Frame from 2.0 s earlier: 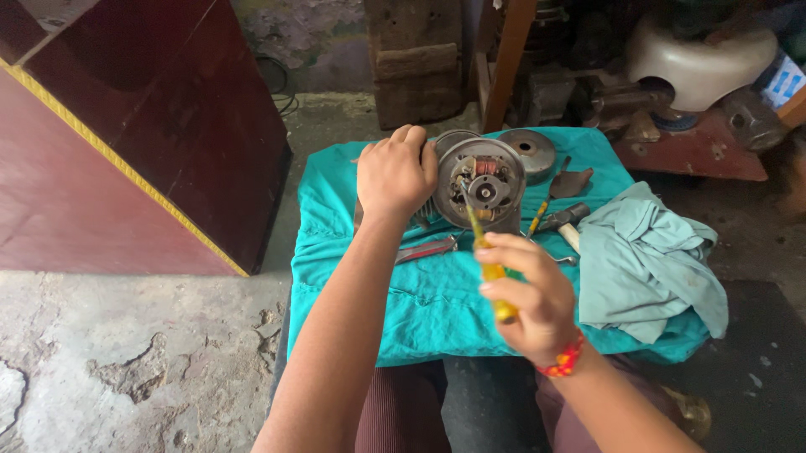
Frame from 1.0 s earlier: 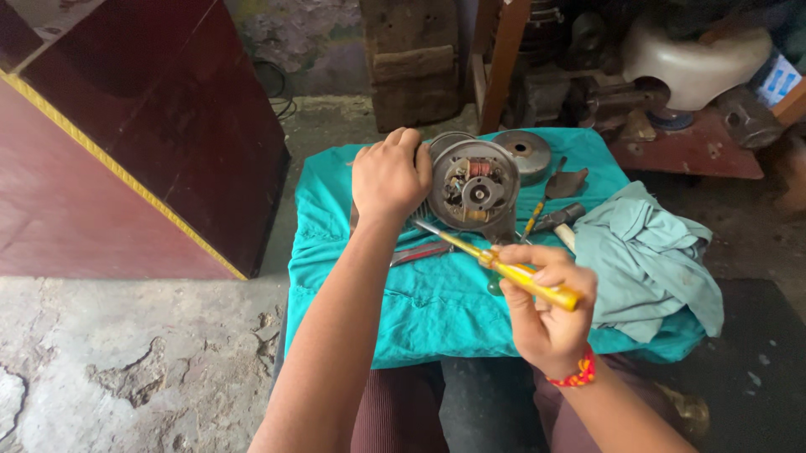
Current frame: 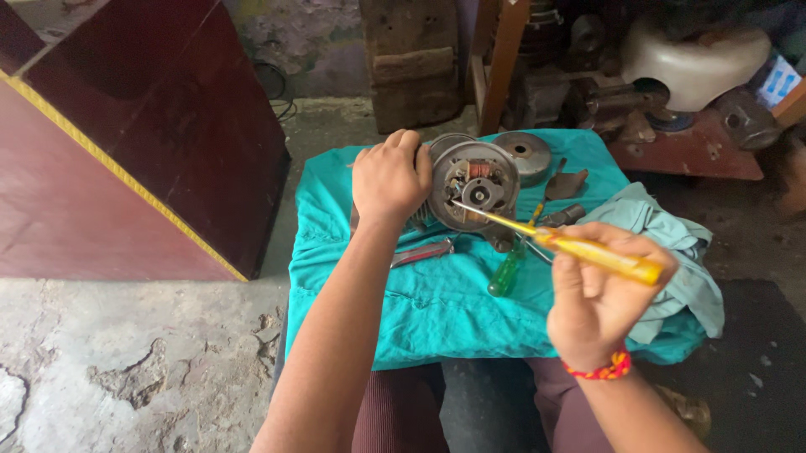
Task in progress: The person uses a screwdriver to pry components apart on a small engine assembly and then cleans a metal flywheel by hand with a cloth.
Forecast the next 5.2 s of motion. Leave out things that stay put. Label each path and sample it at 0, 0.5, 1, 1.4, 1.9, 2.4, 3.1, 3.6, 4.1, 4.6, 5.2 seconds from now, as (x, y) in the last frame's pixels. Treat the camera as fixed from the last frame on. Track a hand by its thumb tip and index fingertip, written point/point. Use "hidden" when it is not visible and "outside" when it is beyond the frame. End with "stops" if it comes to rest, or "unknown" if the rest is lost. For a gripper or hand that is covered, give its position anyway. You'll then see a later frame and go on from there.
yellow-handled screwdriver: (560, 242) (624, 224) (622, 221) (608, 217) (628, 218) (610, 220) (605, 226) (597, 233) (611, 242) (576, 195) (588, 188)
left hand: (426, 147)/(415, 152) (441, 149)/(415, 156) (458, 173)/(418, 153) (448, 163)/(414, 151) (452, 177)/(422, 142) (442, 199)/(422, 149) (442, 190)/(420, 145) stops
right hand: (561, 254)/(618, 244) (638, 226)/(666, 228) (627, 230)/(658, 230) (619, 236)/(647, 233) (631, 237)/(662, 237) (619, 239)/(649, 236) (617, 234)/(641, 224) (630, 229)/(641, 241) (734, 216)/(659, 240) (741, 193)/(637, 216) (760, 191)/(657, 202)

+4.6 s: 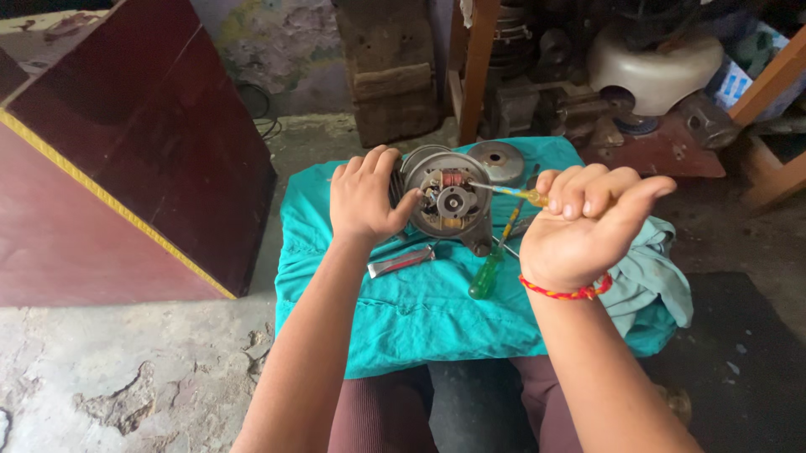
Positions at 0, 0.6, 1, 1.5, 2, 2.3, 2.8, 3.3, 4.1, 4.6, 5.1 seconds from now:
yellow-handled screwdriver: (539, 198) (550, 191) (542, 193) (517, 196) (534, 196) (511, 202) (532, 199) (518, 194) (512, 195) (493, 194) (468, 195)
right hand: (678, 190)/(594, 215) (697, 187)/(612, 201) (654, 178)/(588, 201) (606, 183)/(558, 219) (651, 181)/(592, 208) (535, 180)/(521, 190) (544, 201)/(541, 206) (534, 211)/(544, 208) (545, 223)/(537, 192) (524, 226)/(532, 228) (506, 211)/(514, 213)

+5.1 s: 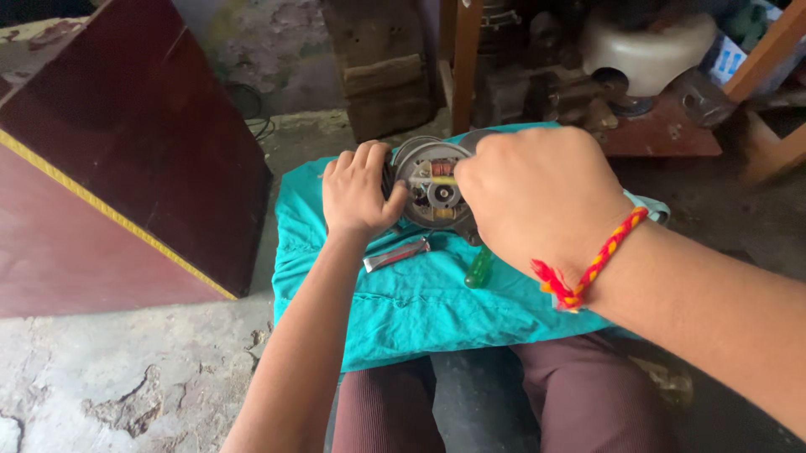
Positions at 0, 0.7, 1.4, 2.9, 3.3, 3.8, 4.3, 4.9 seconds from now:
yellow-handled screwdriver: (452, 181) (465, 180) (468, 178) (474, 175) (475, 175) (448, 172) hidden hidden
right hand: (491, 195)/(499, 197) (493, 195)/(500, 197) (497, 193)/(507, 196) (482, 182)/(514, 186) (488, 184)/(511, 189) (476, 181)/(491, 178) (451, 213)/(459, 210) (451, 211)/(461, 206)

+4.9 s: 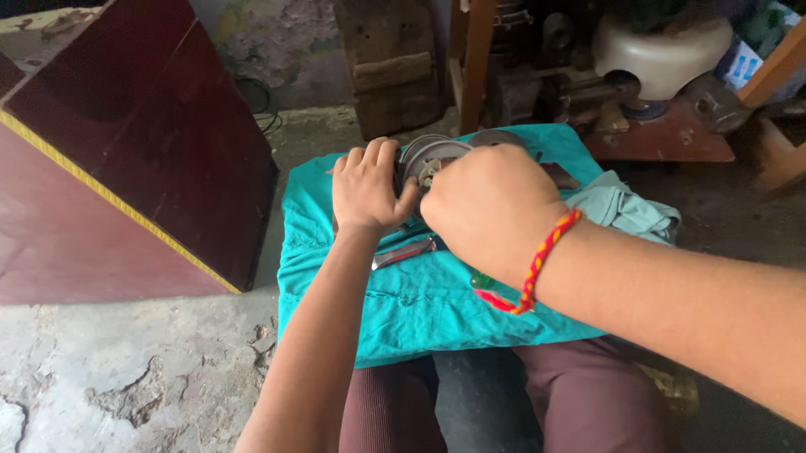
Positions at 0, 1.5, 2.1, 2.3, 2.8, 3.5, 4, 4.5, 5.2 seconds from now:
small finned engine assembly: (424, 182) (424, 182) (424, 182) (424, 182) (431, 183) (399, 159) (388, 150) (384, 147) (377, 144)
round metal flywheel: (496, 138) (494, 144) (518, 150) (554, 166) (573, 172) (554, 170) (554, 169) (554, 170) (541, 183)
left hand: (416, 181)/(396, 147) (416, 161)/(397, 144) (415, 161)/(394, 143) (414, 162)/(394, 145) (416, 162)/(394, 146) (369, 124)/(365, 129) (348, 140)/(340, 102) (388, 116)/(364, 83) (494, 225)/(471, 204)
right hand: (463, 212)/(474, 206) (495, 176)/(483, 149) (516, 164)/(531, 133) (601, 159)/(575, 148) (640, 156)/(587, 137) (599, 153)/(573, 147) (598, 151)/(572, 145) (597, 154)/(571, 148) (599, 180)/(542, 155)

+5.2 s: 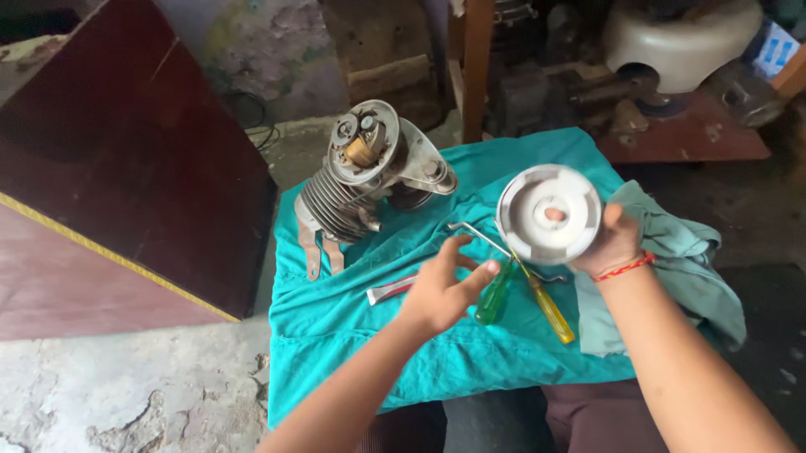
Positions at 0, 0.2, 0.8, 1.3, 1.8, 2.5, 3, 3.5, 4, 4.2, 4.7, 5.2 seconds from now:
yellow-handled screwdriver: (539, 292) (539, 292) (539, 292) (539, 292) (539, 292) (539, 292) (539, 292) (539, 292) (539, 292) (469, 267) (518, 231) (518, 201)
round metal flywheel: (549, 214) (526, 246) (419, 276) (372, 319) (376, 315) (372, 308) stops
green-handled screwdriver: (508, 267) (508, 267) (508, 267) (508, 267) (508, 267) (508, 212) (542, 144) (518, 179) (500, 202) stops
red and silver tube: (394, 288) (394, 288) (394, 288) (486, 217) (538, 177) stops
left hand: (497, 265)/(472, 237) (507, 240)/(500, 245) (414, 281)/(427, 276) (375, 293)/(413, 290) (376, 284)/(417, 295) (374, 277)/(411, 286) stops
right hand: (616, 211)/(549, 178) (587, 235)/(517, 208) (494, 260)/(480, 245) (431, 278)/(416, 270) (540, 187)/(548, 177) (491, 240)/(482, 221) (550, 125)/(566, 82) (536, 206)/(527, 198) (494, 272)/(492, 254) (483, 298)/(489, 277) (506, 198)/(503, 204) (565, 193)/(577, 184)

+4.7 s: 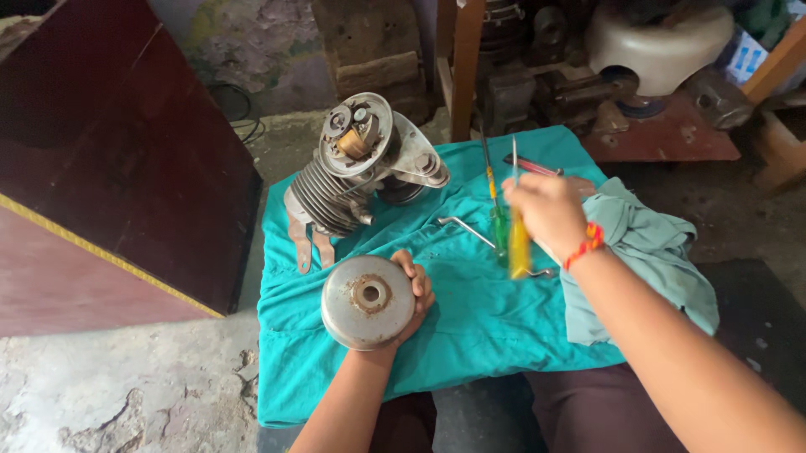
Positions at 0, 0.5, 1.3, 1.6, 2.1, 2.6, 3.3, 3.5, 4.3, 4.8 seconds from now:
yellow-handled screwdriver: (518, 220) (514, 193) stops
round metal flywheel: (368, 302) (365, 301) (400, 270) (422, 243) (444, 252) (441, 255) stops
brown sandpaper piece: (582, 186) (563, 183) (598, 164) (602, 164) (596, 165) (588, 186) (565, 221) (559, 226) (556, 228) (544, 230)
left hand: (374, 272)/(407, 275) (371, 269)/(404, 272) (415, 239)/(430, 244) (412, 213)/(418, 216) (426, 244)/(414, 271) (447, 304)/(393, 245) (447, 304)/(396, 252) (448, 307)/(396, 254) (445, 298)/(402, 257) (425, 268)/(403, 263)
right hand: (504, 188)/(500, 195) (561, 184)/(572, 176) (592, 181)/(598, 176) (595, 183)/(601, 177) (588, 183)/(594, 179) (597, 185)/(594, 184) (572, 225)/(577, 221) (565, 230)/(571, 223) (551, 246)/(555, 238) (552, 248)/(546, 240)

